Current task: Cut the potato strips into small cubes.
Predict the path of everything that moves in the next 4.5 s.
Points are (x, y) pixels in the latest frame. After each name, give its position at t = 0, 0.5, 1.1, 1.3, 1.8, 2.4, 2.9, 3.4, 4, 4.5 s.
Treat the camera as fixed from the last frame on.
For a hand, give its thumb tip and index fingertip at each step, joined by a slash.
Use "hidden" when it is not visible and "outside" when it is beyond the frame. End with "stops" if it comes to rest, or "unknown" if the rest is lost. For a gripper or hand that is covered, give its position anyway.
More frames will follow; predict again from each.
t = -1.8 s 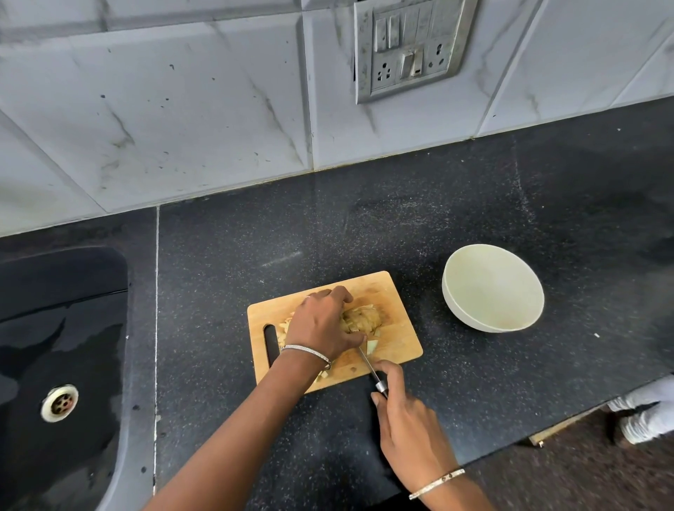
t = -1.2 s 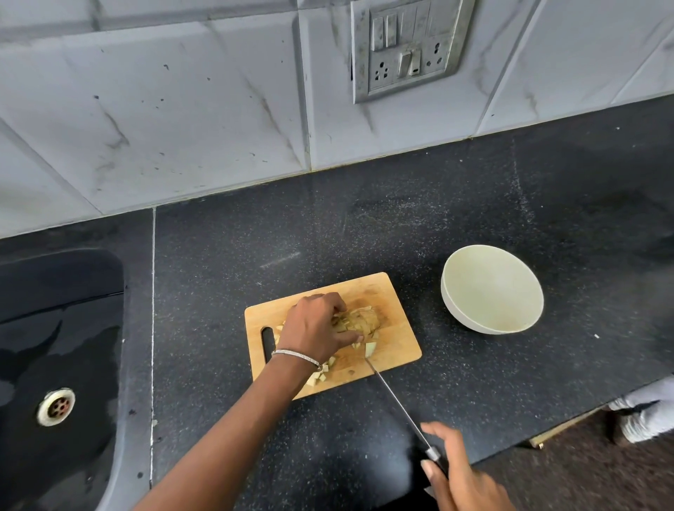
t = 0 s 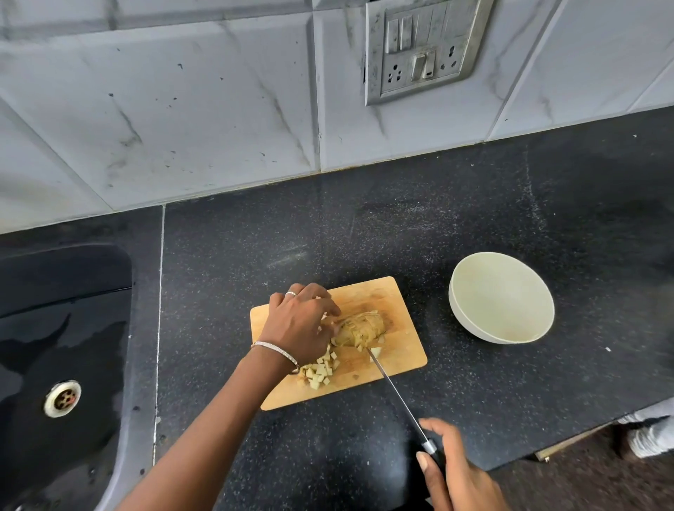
black-handled kitchen knife: (412, 416) (375, 363) (350, 339) (346, 333) (350, 347) (354, 350) (356, 356) (357, 356) (359, 360) (361, 373)
potato strips and pieces: (326, 320) (332, 336) (340, 334) (340, 335) (339, 336) (339, 335) (340, 336) (346, 338) stops
left hand: (339, 319)/(343, 309) (347, 346)/(336, 322) (343, 342)/(336, 329) (339, 339)/(334, 331) (343, 342)/(335, 331) (344, 347)/(335, 324) (344, 346)/(340, 327) (341, 344)/(347, 326) (336, 339)/(345, 334) (340, 344)/(346, 335)
right hand: (415, 453)/(420, 432) (384, 408)/(373, 366) (360, 381)/(355, 342) (357, 375)/(351, 338) (362, 393)/(352, 347) (364, 394)/(357, 352) (365, 397)/(359, 359) (365, 397)/(360, 358) (364, 397)/(358, 362) (373, 411)/(368, 371)

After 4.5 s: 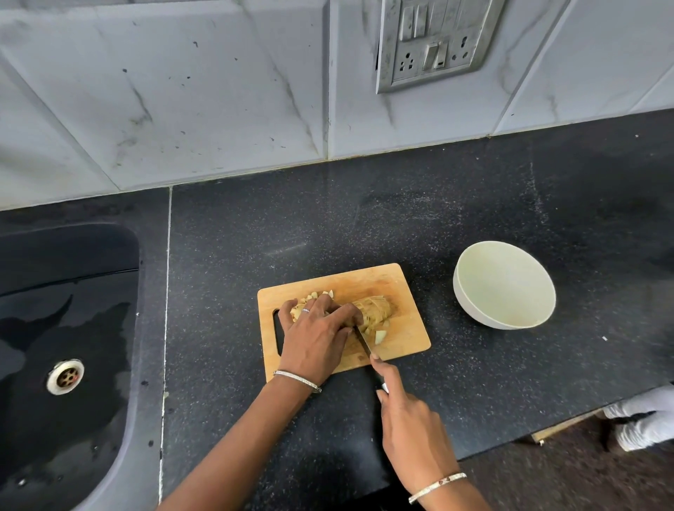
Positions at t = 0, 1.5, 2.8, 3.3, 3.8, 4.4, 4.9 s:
black-handled kitchen knife: (368, 353) (353, 331) (364, 350) (372, 353) (373, 354) (370, 338) (366, 337)
potato strips and pieces: (355, 325) (342, 320) (342, 314) (344, 314) (346, 315) (343, 314) (339, 315)
left hand: (346, 326)/(352, 317) (344, 326)/(338, 317) (346, 323)/(337, 316) (348, 325)/(342, 317) (348, 325)/(339, 313) (344, 323)/(336, 309) (343, 319)/(336, 307)
right hand: (378, 389)/(375, 350) (364, 372)/(359, 333) (377, 388)/(373, 348) (381, 380)/(373, 346) (380, 372)/(369, 348) (379, 369)/(369, 336) (377, 367)/(367, 333)

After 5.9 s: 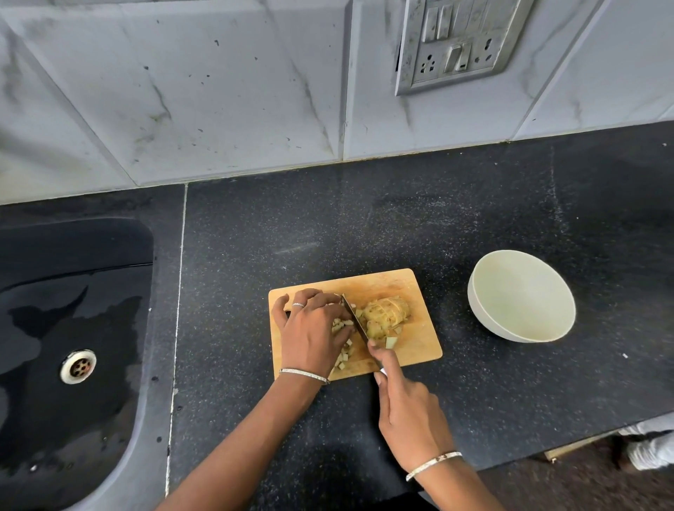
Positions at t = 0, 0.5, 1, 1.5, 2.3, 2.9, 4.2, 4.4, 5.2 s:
black-handled kitchen knife: (365, 338) (375, 348) (365, 342) (359, 338) (409, 352) (403, 345) (366, 335) (369, 338) (359, 329)
left hand: (352, 325)/(346, 315) (345, 325)/(341, 315) (346, 325)/(339, 319) (347, 326)/(340, 322) (361, 320)/(349, 314) (349, 301)/(356, 290) (348, 305)/(344, 307) (347, 304)/(342, 304) (334, 303)/(338, 307)
right hand: (377, 373)/(372, 342) (386, 381)/(377, 352) (379, 380)/(371, 347) (372, 381)/(365, 345) (419, 395)/(408, 357) (409, 387)/(400, 350) (376, 375)/(370, 338) (380, 380)/(375, 341) (371, 369)/(364, 335)

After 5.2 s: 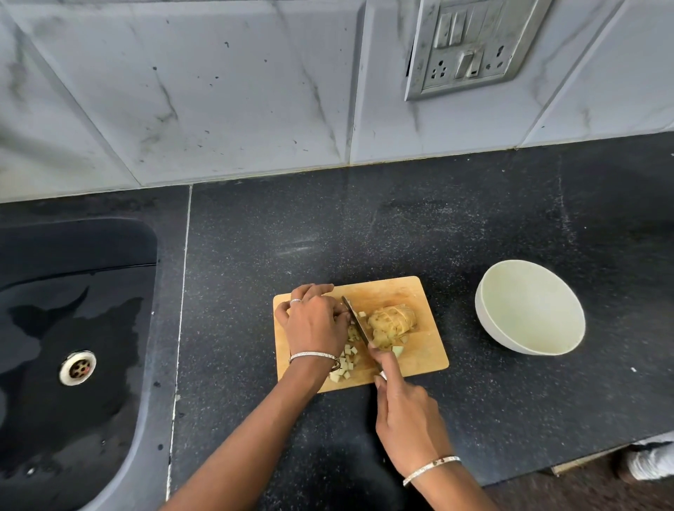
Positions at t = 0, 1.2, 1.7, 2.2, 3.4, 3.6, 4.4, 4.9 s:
black-handled kitchen knife: (365, 338) (383, 338) (404, 346) (413, 348) (416, 362) (412, 362) (402, 372) (402, 373)
potato strips and pieces: (351, 319) (346, 310) (345, 312) (353, 334) (363, 332) (367, 332) (367, 335) (368, 339)
left hand: (339, 310)/(343, 314) (355, 310)/(357, 301) (344, 304)/(337, 306) (353, 308)/(346, 310) (371, 330)/(360, 333) (373, 322)/(361, 328) (362, 337)/(365, 326) (374, 341)/(369, 322)
right hand: (377, 379)/(371, 345) (387, 385)/(389, 334) (405, 387)/(399, 337) (414, 393)/(408, 344) (420, 406)/(413, 362) (417, 406)/(410, 361) (409, 413)/(401, 368) (411, 421)/(401, 372)

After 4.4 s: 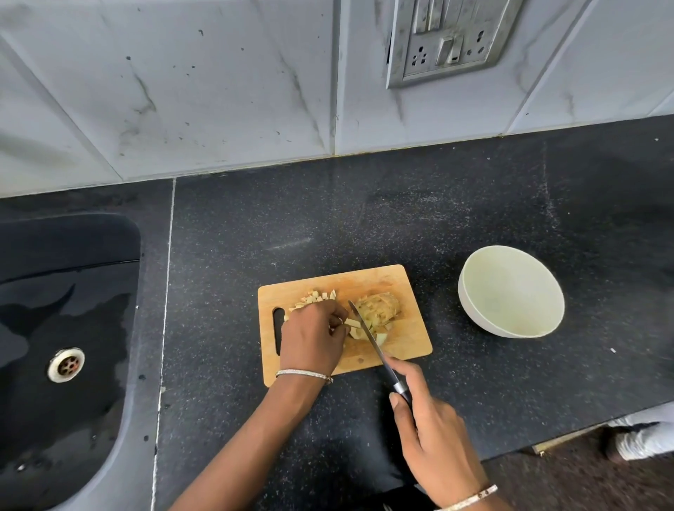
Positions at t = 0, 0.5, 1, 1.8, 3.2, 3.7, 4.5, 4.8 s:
black-handled kitchen knife: (382, 357) (383, 358) (379, 359) (376, 351) (372, 350) (365, 338) (365, 348) (361, 346)
right hand: (390, 397)/(381, 353) (392, 404)/(381, 357) (387, 401)/(377, 356) (384, 389)/(377, 348) (382, 384)/(372, 349) (377, 376)/(369, 352) (377, 387)/(368, 356) (374, 380)/(367, 358)

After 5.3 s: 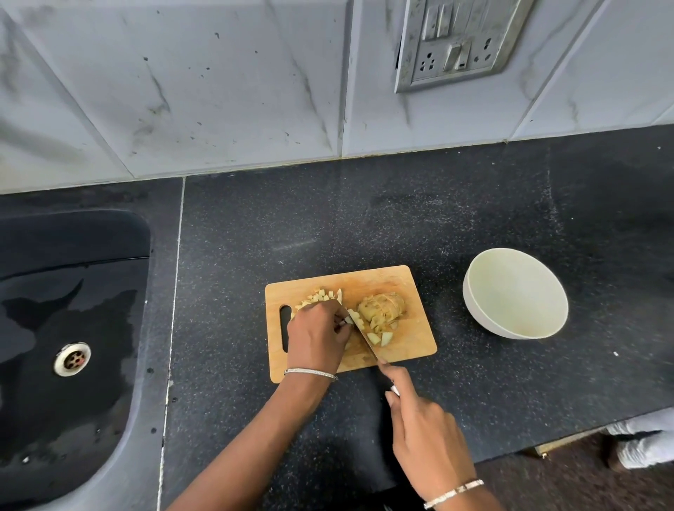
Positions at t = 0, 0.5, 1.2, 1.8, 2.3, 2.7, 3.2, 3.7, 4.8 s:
black-handled kitchen knife: (375, 355) (384, 354) (387, 353) (385, 351) (412, 362) (415, 359) (393, 368) (380, 359) (401, 381)
potato strips and pieces: (351, 318) (346, 319) (346, 323) (345, 321) (348, 321) (371, 334) (361, 336) (365, 334) (362, 328)
left hand: (348, 325)/(345, 317) (337, 315)/(346, 304) (319, 307)/(343, 290) (323, 309)/(343, 300) (343, 313)/(339, 311) (378, 339)/(367, 335) (361, 342)/(355, 335) (359, 337)/(357, 336) (354, 333)/(352, 324)
right hand: (386, 394)/(380, 358) (395, 389)/(390, 351) (400, 388)/(393, 346) (396, 387)/(389, 347) (425, 411)/(413, 369) (423, 408)/(415, 365) (406, 415)/(394, 376) (393, 400)/(389, 367) (419, 417)/(410, 380)

